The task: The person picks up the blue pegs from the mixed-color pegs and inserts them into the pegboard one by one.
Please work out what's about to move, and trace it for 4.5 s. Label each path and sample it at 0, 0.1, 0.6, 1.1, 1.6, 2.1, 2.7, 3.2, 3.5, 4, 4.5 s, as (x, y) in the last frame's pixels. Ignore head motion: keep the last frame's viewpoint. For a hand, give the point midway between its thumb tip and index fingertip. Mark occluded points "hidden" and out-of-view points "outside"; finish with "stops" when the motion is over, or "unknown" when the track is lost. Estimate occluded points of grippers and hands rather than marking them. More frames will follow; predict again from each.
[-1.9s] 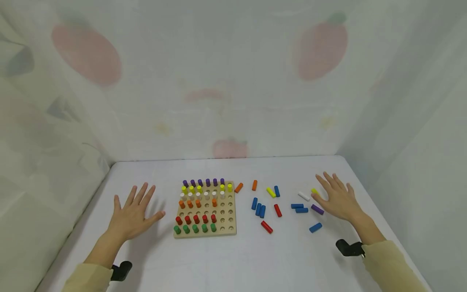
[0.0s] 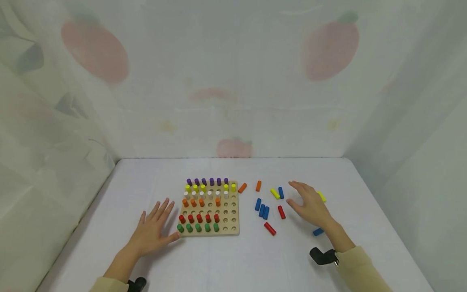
right hand: (284, 193) (282, 194) (274, 196) (264, 199) (255, 201) stops

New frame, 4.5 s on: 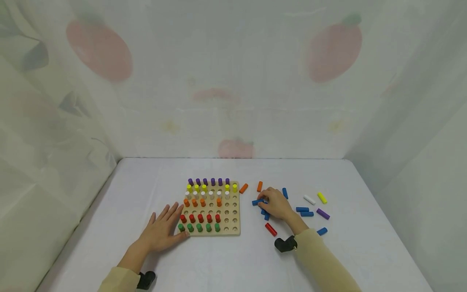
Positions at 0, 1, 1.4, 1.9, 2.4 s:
blue wooden peg: (258, 202) (249, 196) (243, 194) (235, 193) (226, 194)
right hand: (253, 203) (243, 198) (236, 196) (228, 195) (220, 196)

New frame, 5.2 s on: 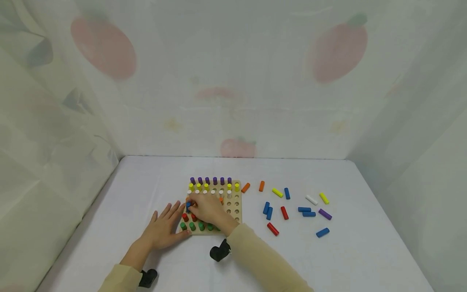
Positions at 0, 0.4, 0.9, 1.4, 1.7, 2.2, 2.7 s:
right hand: (181, 206) (181, 206) (180, 206) (180, 206) (180, 207) (181, 203) (192, 198)

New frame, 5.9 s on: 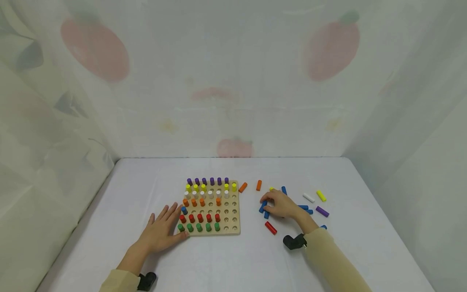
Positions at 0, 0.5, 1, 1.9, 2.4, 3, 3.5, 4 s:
blue wooden peg: (263, 207) (260, 206) (260, 204) (259, 199) (256, 197) (245, 196) (235, 197) (223, 197)
right hand: (258, 207) (257, 206) (256, 206) (255, 202) (250, 198) (238, 196) (230, 196) (217, 196)

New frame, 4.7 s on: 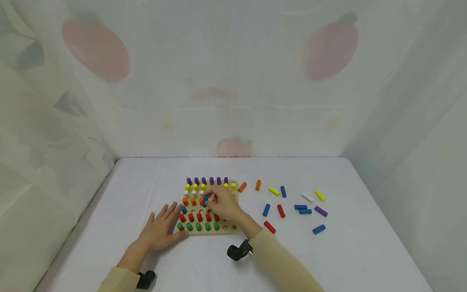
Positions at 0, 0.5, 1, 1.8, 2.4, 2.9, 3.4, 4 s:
blue wooden peg: (206, 200) (198, 205) (195, 206) (192, 208) stops
right hand: (198, 200) (190, 204) (187, 205) (185, 207) (184, 208) (184, 208) (184, 205) (192, 200)

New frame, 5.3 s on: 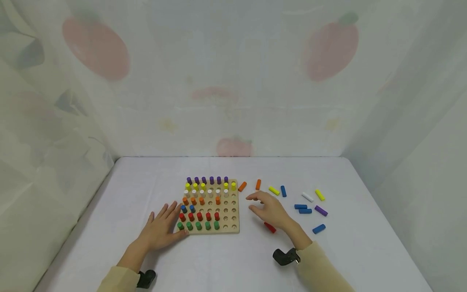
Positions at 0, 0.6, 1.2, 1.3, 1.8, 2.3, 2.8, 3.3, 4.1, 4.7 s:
blue wooden peg: (267, 209) (267, 209) (267, 209) (267, 209) (266, 209) (265, 210) (264, 209) (263, 207) (260, 203) (252, 202)
right hand: (242, 205) (259, 205) (262, 206) (262, 207) (261, 208) (261, 210) (261, 210) (261, 207) (256, 203) (246, 201)

